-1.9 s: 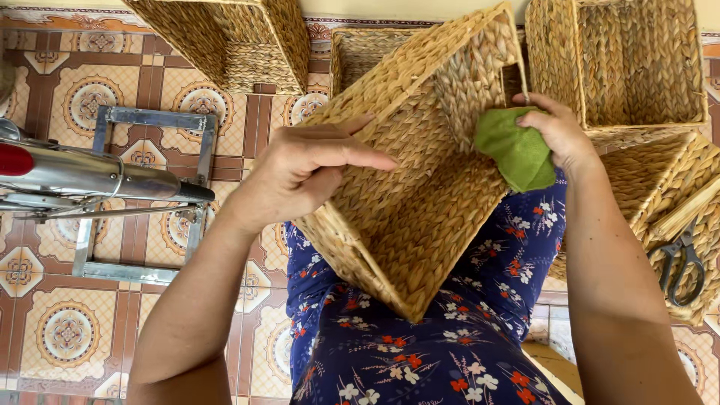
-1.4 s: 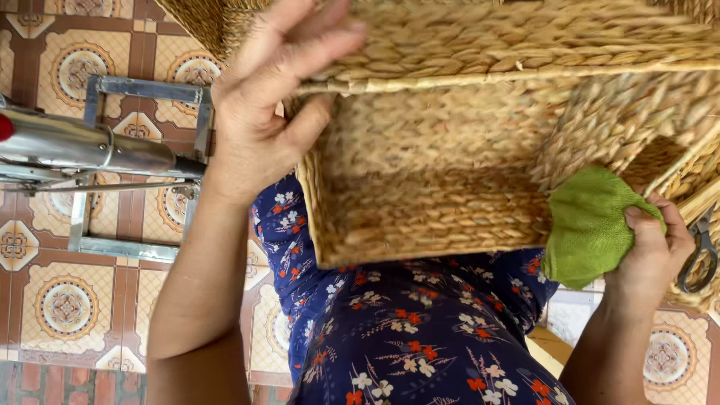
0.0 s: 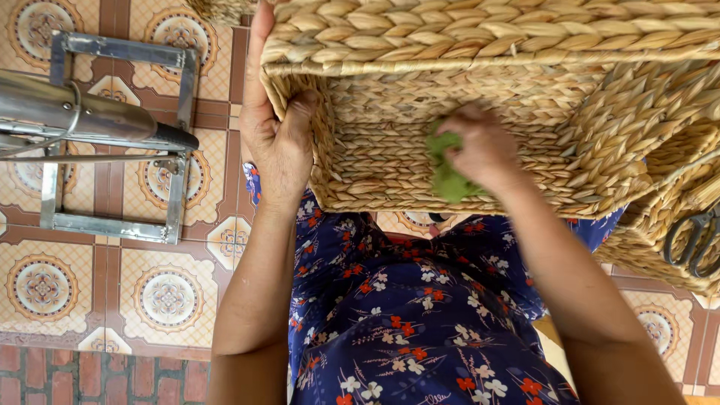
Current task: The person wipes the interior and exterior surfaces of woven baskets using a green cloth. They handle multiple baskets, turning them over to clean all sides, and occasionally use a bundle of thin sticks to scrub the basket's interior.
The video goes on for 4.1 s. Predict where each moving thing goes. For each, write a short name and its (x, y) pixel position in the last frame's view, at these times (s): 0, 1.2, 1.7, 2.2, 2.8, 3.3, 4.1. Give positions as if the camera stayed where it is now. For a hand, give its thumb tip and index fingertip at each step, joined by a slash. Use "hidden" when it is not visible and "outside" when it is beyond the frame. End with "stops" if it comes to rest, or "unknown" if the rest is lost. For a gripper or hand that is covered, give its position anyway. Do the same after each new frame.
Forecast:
rectangular woven basket with handles: (478, 101) (472, 101) (472, 103) (472, 101) (455, 110) (449, 116) (447, 110)
green cloth: (450, 166) (513, 155) (405, 153) (503, 158) (366, 159) (357, 145) (450, 165)
left hand: (309, 105)/(266, 36) (312, 105)/(270, 33) (312, 106)/(274, 36) (318, 104)/(270, 37) (309, 103)/(267, 40) (310, 98)/(265, 40) (307, 89)/(270, 38)
right hand: (450, 154)/(441, 137) (543, 158)/(534, 133) (408, 169)/(408, 157) (502, 158)/(503, 146) (387, 179)/(375, 170) (363, 170)/(355, 149) (458, 173)/(460, 156)

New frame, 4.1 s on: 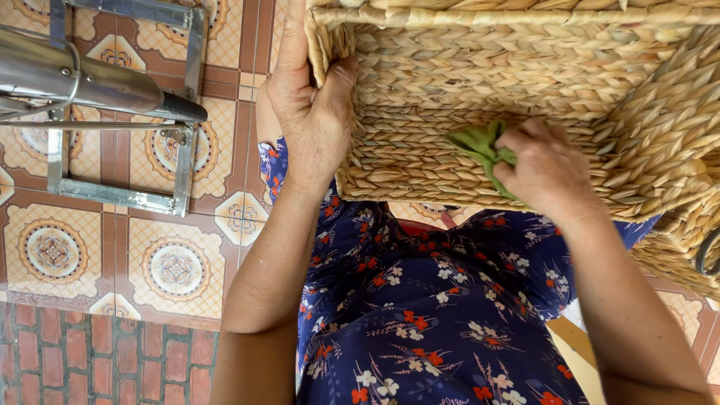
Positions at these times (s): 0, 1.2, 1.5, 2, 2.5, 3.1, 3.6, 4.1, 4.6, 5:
rectangular woven basket with handles: (501, 90) (511, 90) (507, 84) (535, 90) (496, 107) (489, 112) (477, 111) (475, 109) (472, 105) (471, 101)
green cloth: (486, 152) (518, 115) (528, 140) stops
left hand: (344, 58)/outside (330, 68)/outside (322, 65)/outside (358, 56)/outside (389, 203)/(387, 184) (381, 168)/(385, 160) (364, 164)/(377, 150) (362, 158)/(370, 145) (365, 158)/(375, 141) (360, 162)/(380, 141)
right hand: (490, 162)/(494, 144) (507, 142)/(515, 116) (681, 172)/outside (701, 203)/outside (719, 232)/(679, 231) (703, 230)/(666, 236) (699, 219)/(671, 213) (694, 217)/(673, 216) (693, 215)/(672, 206) (691, 212)/(671, 207)

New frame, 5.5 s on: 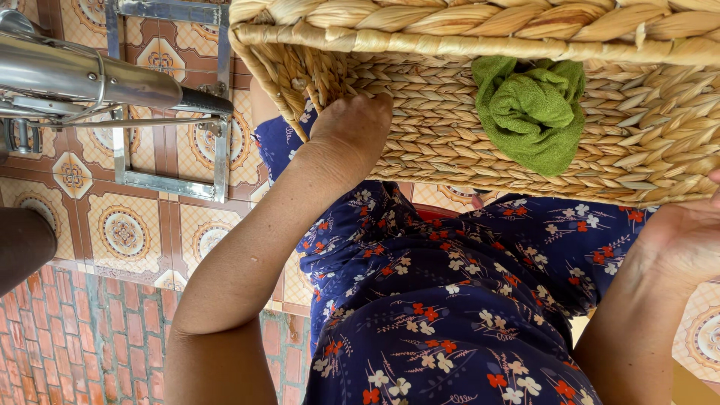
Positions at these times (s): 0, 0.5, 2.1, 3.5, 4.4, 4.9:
rectangular woven basket with handles: (478, 79) (496, 76) (496, 77) (501, 76) (486, 77) (471, 53)
black scissors: hidden hidden hidden (442, 213) (457, 217) outside
left hand: (362, 141)/(371, 113) (367, 144)/(372, 138) (373, 152)/(374, 148) (384, 153)/(385, 143) (395, 152)/(389, 131) (389, 153)/(380, 149)
right hand: outside/(719, 185) outside/(718, 170) (625, 335)/(657, 276) (441, 228)/(428, 184) (450, 245)/(449, 195) outside

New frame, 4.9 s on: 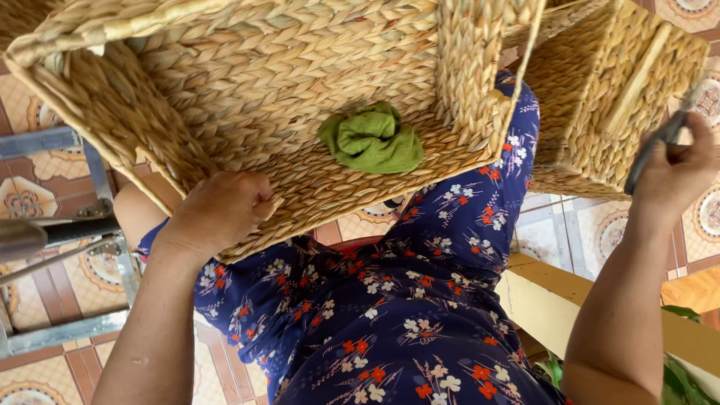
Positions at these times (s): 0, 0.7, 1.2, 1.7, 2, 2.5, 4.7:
rectangular woven basket with handles: (304, 101) (331, 99) (350, 94) (318, 110) (308, 111) (318, 108) (341, 104)
green cloth: (371, 139) (371, 139) (371, 149) (391, 140) (370, 135) (411, 136) (422, 202)
black scissors: (666, 137) (568, 198) stops
left hand: (270, 207)/(262, 206) (286, 217)/(281, 212) (193, 172)/(103, 128) (195, 222)/(138, 188) (194, 227)/(135, 188) (204, 220)/(148, 183) (118, 121)/outside
right hand: (651, 140)/(680, 122) (424, 112)/(426, 86) (375, 162)/(371, 136) (412, 152)/(394, 131) (388, 147)/(374, 128) (422, 150)/(413, 124) (446, 206)/(448, 184)

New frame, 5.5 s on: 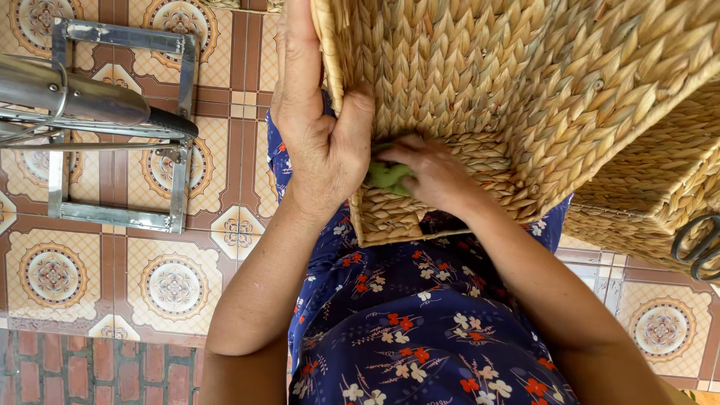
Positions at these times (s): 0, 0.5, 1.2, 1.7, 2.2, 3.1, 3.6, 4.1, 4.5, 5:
rectangular woven basket with handles: (472, 96) (474, 94) (466, 93) (468, 92) (479, 90) (481, 81) (492, 48) (473, 76) (488, 108) (473, 101)
green cloth: (389, 173) (414, 168) (397, 169) (455, 178) (478, 170) (403, 164) (512, 112) (397, 180) (393, 190) (433, 149)
left hand: (353, 78)/(302, 10) (369, 89)/(329, 9) (357, 90)/(321, 14) (361, 90)/(324, 12) (359, 91)/(319, 18) (361, 84)/outside unknown
right hand: (402, 178)/(381, 153) (433, 178)/(424, 151) (411, 187)/(400, 157) (471, 194)/(464, 167) (499, 179)/(493, 150) (417, 183)/(408, 156) (505, 147)/(514, 99) (401, 170)/(403, 143) (398, 186)/(400, 161) (428, 142)/(431, 116)

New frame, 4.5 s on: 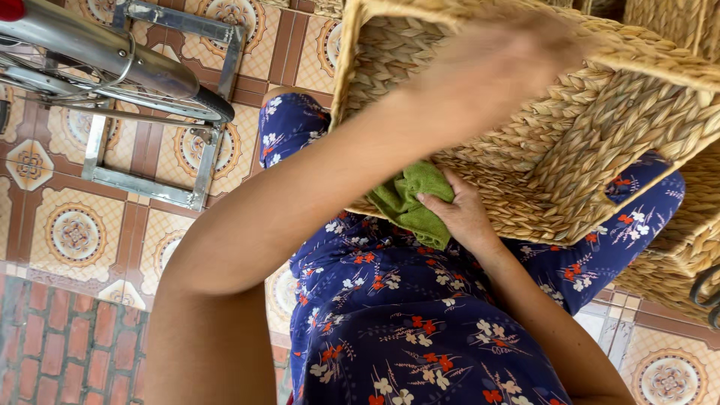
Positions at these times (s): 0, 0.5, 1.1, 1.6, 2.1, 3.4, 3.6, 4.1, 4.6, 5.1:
rectangular woven basket with handles: (518, 135) (505, 125) (499, 123) (498, 124) (504, 121) stops
green cloth: (414, 200) (459, 166) (500, 175) (412, 168) (534, 201) (387, 170) (379, 177) (474, 185) (451, 180) (468, 178)
left hand: (526, 59)/(591, 32) (338, 109)/(326, 55) (344, 136)/(321, 95) (351, 135)/(330, 93) (353, 132)/(333, 91) (361, 119)/(339, 76) (353, 118)/(330, 75) (367, 112)/(345, 68) (359, 110)/(334, 66) (347, 110)/(345, 39)
right hand: (420, 197)/(424, 174) (456, 159)/(461, 135) (506, 185)/(495, 159) (402, 181)/(403, 172) (528, 210)/(526, 188) (387, 183)/(390, 164) (389, 195)/(388, 170) (479, 194)/(489, 183) (466, 190)/(475, 174) (462, 187)/(470, 171)

